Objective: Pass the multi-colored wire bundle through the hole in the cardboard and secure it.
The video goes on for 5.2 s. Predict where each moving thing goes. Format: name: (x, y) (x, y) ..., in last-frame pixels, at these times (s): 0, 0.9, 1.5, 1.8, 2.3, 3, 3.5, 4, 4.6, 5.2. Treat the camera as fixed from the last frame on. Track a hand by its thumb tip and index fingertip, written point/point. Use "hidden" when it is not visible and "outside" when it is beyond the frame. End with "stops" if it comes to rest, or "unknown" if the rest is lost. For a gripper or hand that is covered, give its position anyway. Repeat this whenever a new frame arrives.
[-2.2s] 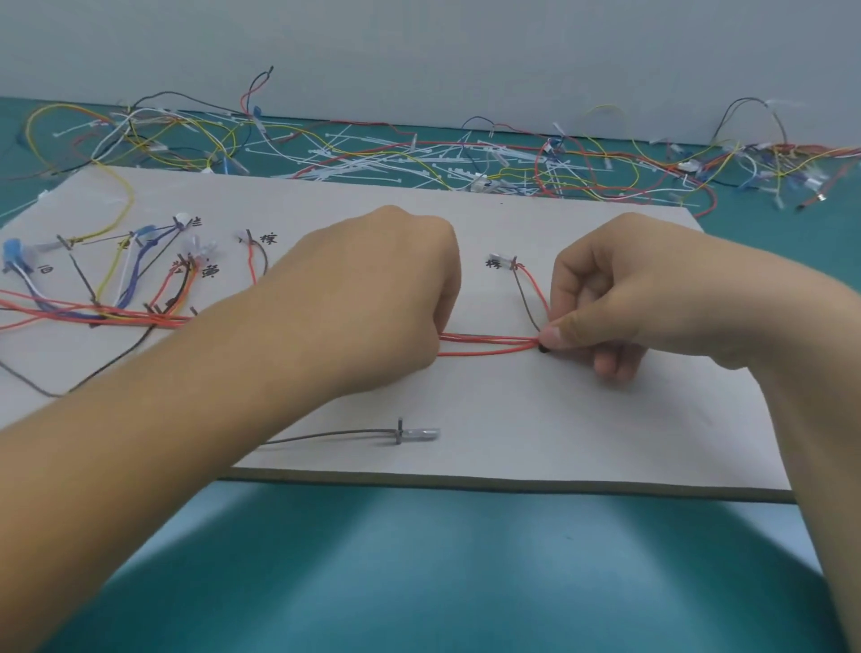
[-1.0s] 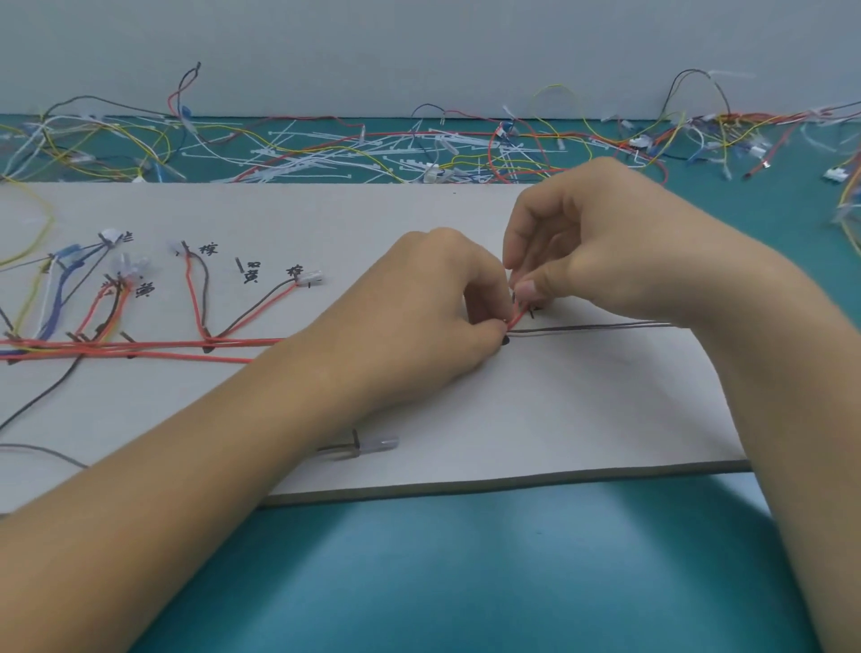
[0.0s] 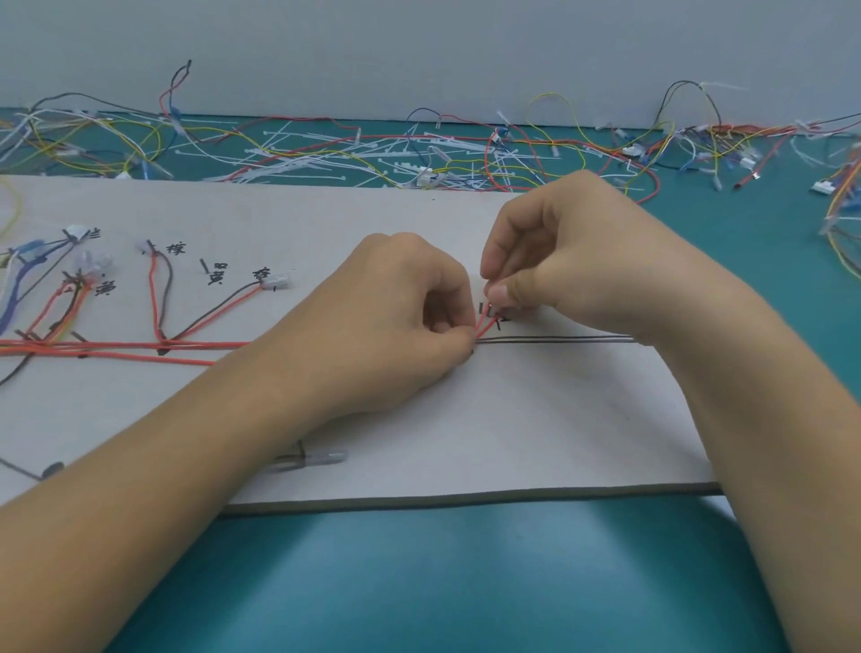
white cardboard wiring board: (249, 333) (249, 333) (249, 333) (249, 333) (249, 333) (249, 333) (458, 322) (524, 336) (489, 330) (489, 330)
multi-colored wire bundle: (161, 349) (149, 349) (190, 357) (314, 354) (115, 357) (215, 350) (344, 348) (438, 354) (447, 357) (314, 356)
left hand: (461, 331)/(462, 344) (479, 341)/(437, 330) (390, 229)/(386, 255) (322, 339)/(312, 328) (326, 337)/(318, 343) (447, 312)/(445, 268) unknown
right hand: (495, 297)/(489, 281) (505, 317)/(491, 303) (494, 269)/(463, 278) (456, 329)/(455, 336) (467, 334)/(477, 341) (456, 278)/(443, 279) (390, 313)/(393, 326) (497, 322)/(491, 327) (142, 601)/(220, 549) (356, 404)/(311, 395)

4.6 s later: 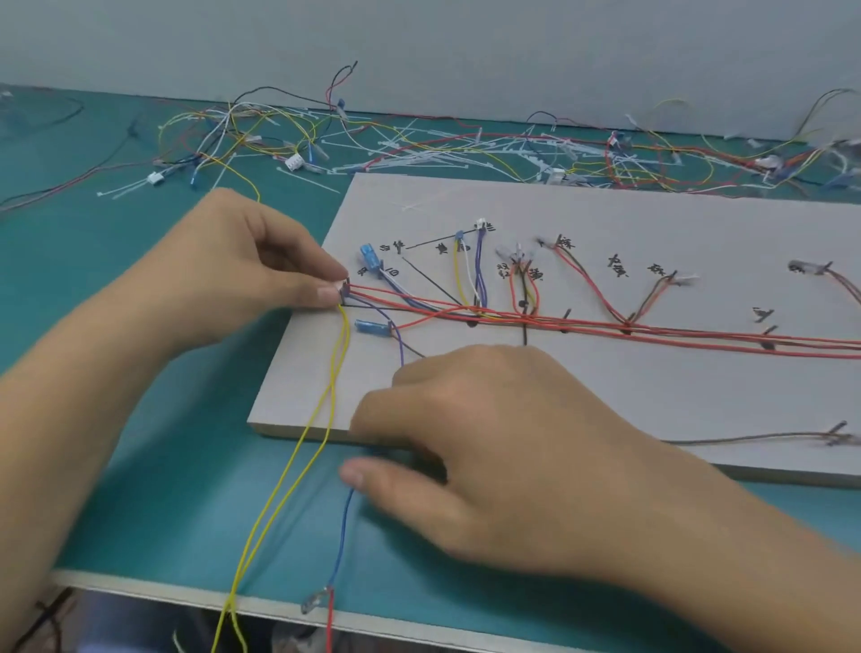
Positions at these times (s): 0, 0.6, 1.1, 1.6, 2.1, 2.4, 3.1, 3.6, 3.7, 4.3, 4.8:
multi-colored wire bundle: (592, 329) (472, 314) (564, 317) (573, 314) (583, 316) (585, 316) (583, 317) (575, 318) (573, 319) (565, 320) (562, 321)
left hand: (342, 297)/(349, 273) (336, 294)/(344, 281) (403, 254)/(409, 231) (507, 312)/(507, 313) (508, 319)/(512, 311) (497, 314)/(506, 296) (477, 307)/(476, 302) (484, 309)/(482, 302) (485, 311)/(475, 297) (483, 318)/(435, 281) (482, 315)/(450, 283)
right hand: (344, 474)/(387, 456) (510, 356)/(484, 340) (606, 314)/(565, 319) (594, 294)/(574, 301) (613, 317)/(612, 319) (635, 316)/(631, 323) (635, 298)/(646, 316) (624, 262)/(642, 285) (614, 255)/(628, 276) (514, 187)/(533, 203) (488, 204)/(489, 205)

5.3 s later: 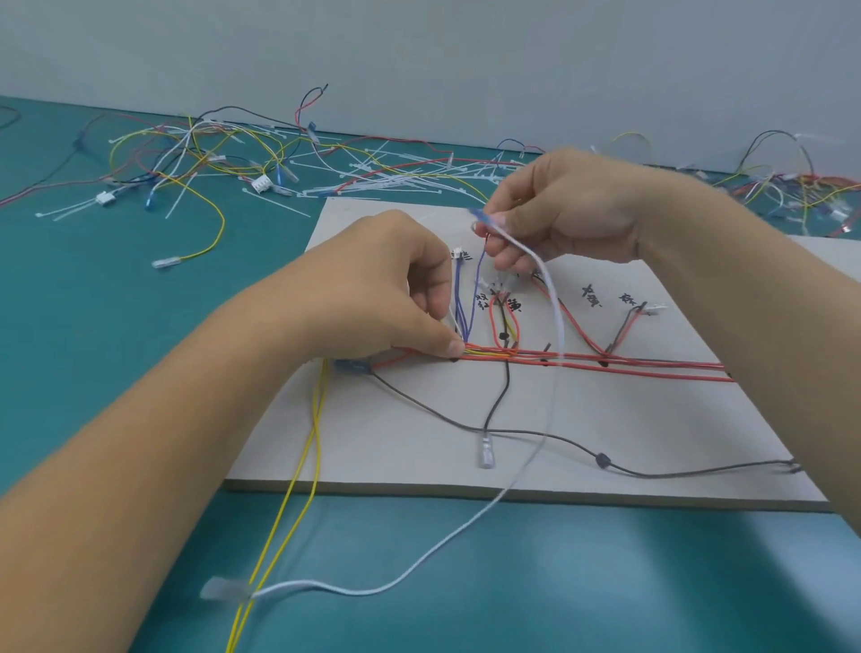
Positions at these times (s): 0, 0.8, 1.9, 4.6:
left hand: (465, 350)/(435, 316) (337, 273)/(393, 236) (340, 269)/(351, 268) (387, 365)/(389, 374)
right hand: (491, 230)/(486, 234) (458, 241)/(468, 249) (464, 245)/(463, 251) (409, 314)/(409, 249)

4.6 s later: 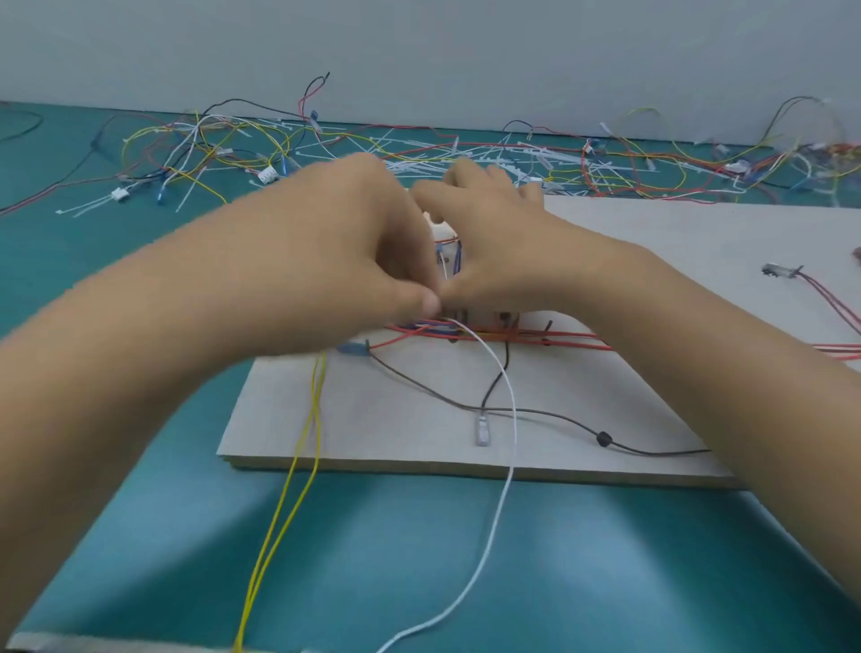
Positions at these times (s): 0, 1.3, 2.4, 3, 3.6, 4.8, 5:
white cardboard wiring board: (592, 357) (592, 357) (592, 357) (592, 357) (529, 298) (543, 309) (543, 309)
multi-colored wire bundle: (538, 337) (513, 334) (542, 334) (535, 336) (468, 320) (531, 329) (535, 327)
left hand: (382, 345)/(384, 353) (456, 321)/(453, 306) (503, 325)/(504, 318) (515, 324)/(528, 330) (403, 304)/(417, 303) (507, 320)/(506, 310) (504, 319)/(507, 309)
right hand: (408, 296)/(406, 230) (462, 277)/(504, 293) (572, 326)/(574, 323) (558, 327)/(552, 334) (552, 324)/(555, 335) (630, 328)/(651, 327) (629, 324)/(647, 330)

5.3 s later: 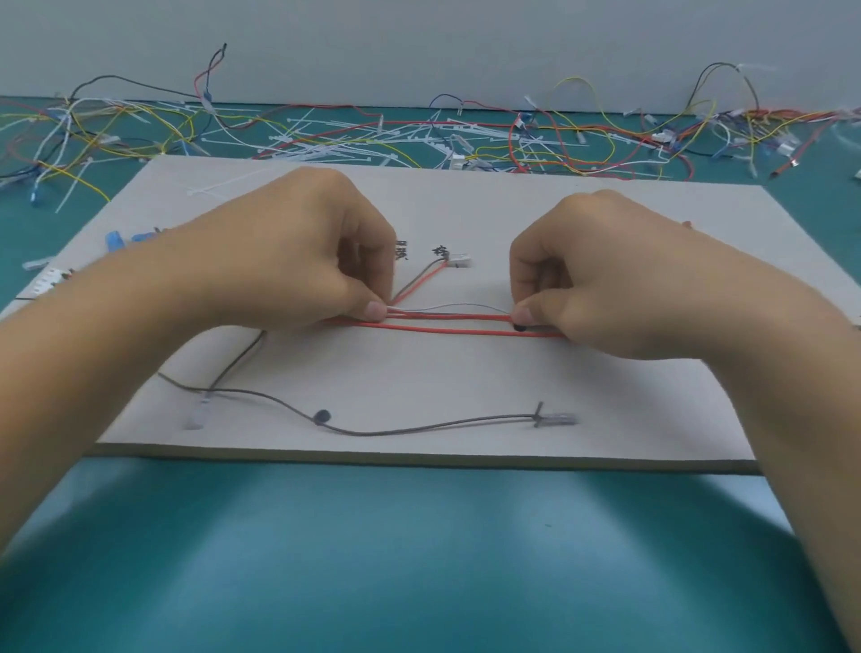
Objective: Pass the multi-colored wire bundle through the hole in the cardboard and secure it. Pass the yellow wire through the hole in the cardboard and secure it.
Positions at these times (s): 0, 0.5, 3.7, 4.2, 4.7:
multi-colored wire bundle: (417, 319) (355, 320) (380, 325) (399, 330) (405, 330)
yellow wire: (193, 512) (193, 512) (193, 512) (193, 512) (106, 488)
left hand: (380, 310)/(379, 304) (431, 293)/(416, 292) unknown
right hand: (514, 309)/(537, 312) (504, 303)/(505, 315) (535, 314)/(535, 319) (440, 322)/(413, 316) (441, 315)/(419, 320)

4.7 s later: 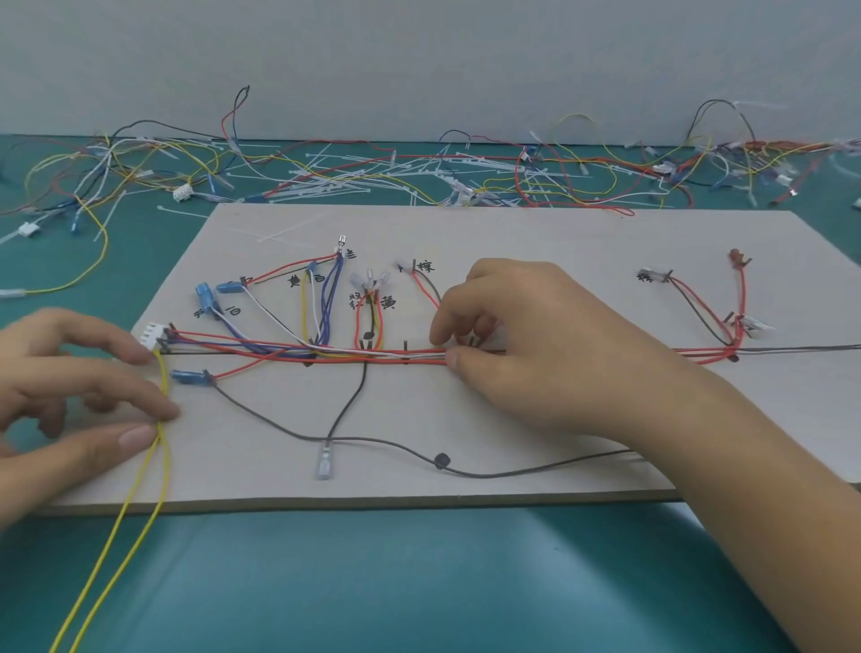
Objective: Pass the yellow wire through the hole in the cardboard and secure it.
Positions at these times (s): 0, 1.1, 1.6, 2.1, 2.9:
multi-colored wire bundle: (417, 355) (410, 358) (407, 358) (408, 358) (360, 371)
yellow wire: (137, 505) (134, 531) (122, 522) (113, 516) (369, 507)
right hand: (452, 342)/(431, 347) (452, 346)/(431, 349) (450, 346)/(429, 349) (450, 347)/(430, 346) (380, 339)/(386, 333)

